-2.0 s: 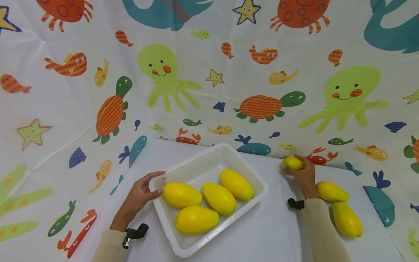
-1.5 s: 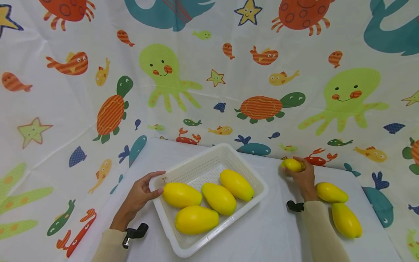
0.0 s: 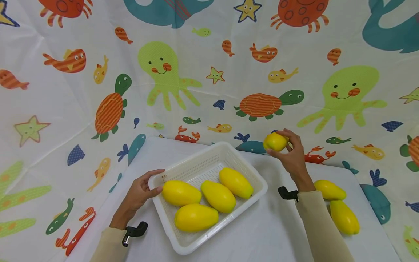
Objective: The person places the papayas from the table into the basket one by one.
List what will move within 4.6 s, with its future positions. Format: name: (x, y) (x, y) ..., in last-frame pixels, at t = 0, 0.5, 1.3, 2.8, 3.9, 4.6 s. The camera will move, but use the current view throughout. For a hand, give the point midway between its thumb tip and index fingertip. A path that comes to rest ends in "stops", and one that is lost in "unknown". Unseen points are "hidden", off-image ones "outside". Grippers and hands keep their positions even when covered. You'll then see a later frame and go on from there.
yellow papaya: (276, 143) (261, 141) (235, 148) (209, 161) (204, 170) (203, 175)
right hand: (269, 140) (255, 140) (227, 148) (200, 161) (195, 170) (195, 177)

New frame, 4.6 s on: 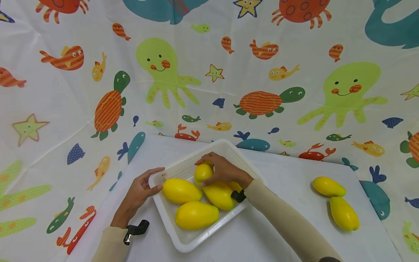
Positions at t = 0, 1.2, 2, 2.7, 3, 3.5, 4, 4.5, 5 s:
right hand: (195, 175) (191, 175) (190, 175) (189, 174) (189, 174) (193, 170) (199, 164) (220, 152) (240, 148)

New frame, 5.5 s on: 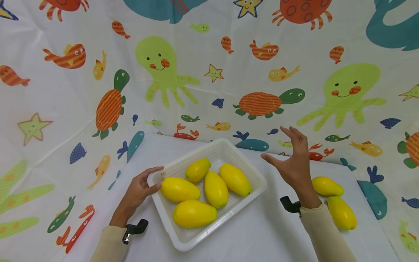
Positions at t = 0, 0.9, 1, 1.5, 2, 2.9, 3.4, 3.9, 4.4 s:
yellow papaya: (327, 187) (327, 187) (327, 187) (327, 187) (327, 187) (327, 187) (324, 185) (316, 184) (310, 183)
right hand: (269, 142) (312, 151) (315, 153) (326, 162) (335, 167) (325, 175) (320, 176) (312, 175) (305, 177)

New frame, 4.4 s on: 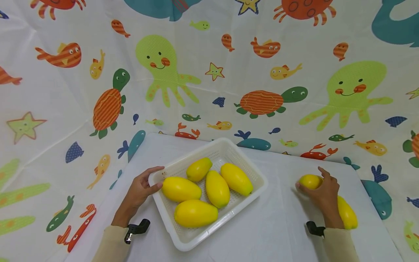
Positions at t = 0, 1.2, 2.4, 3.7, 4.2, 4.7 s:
yellow papaya: (312, 183) (309, 185) (301, 175) (288, 167) (277, 162) (269, 160)
right hand: (308, 177) (304, 181) (295, 171) (280, 161) (268, 158) (259, 156)

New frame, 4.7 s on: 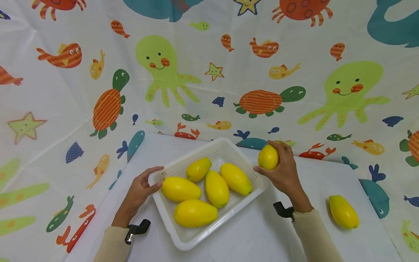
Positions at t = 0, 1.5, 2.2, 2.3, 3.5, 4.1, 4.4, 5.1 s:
yellow papaya: (268, 158) (240, 152) (229, 153) (227, 153) (219, 152) (220, 153) (220, 155) (218, 158)
right hand: (259, 155) (229, 150) (219, 152) (217, 152) (210, 150) (211, 153) (211, 154) (209, 158)

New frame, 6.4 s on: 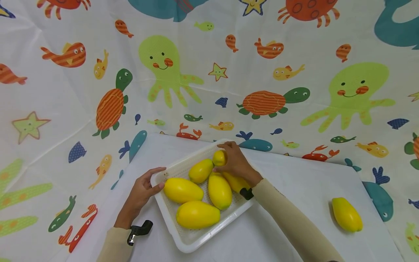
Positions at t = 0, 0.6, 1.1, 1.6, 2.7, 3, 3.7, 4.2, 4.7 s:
right hand: (212, 158) (216, 154) (222, 152) (229, 151) (262, 155) (275, 159) (300, 170) (321, 180) (336, 189)

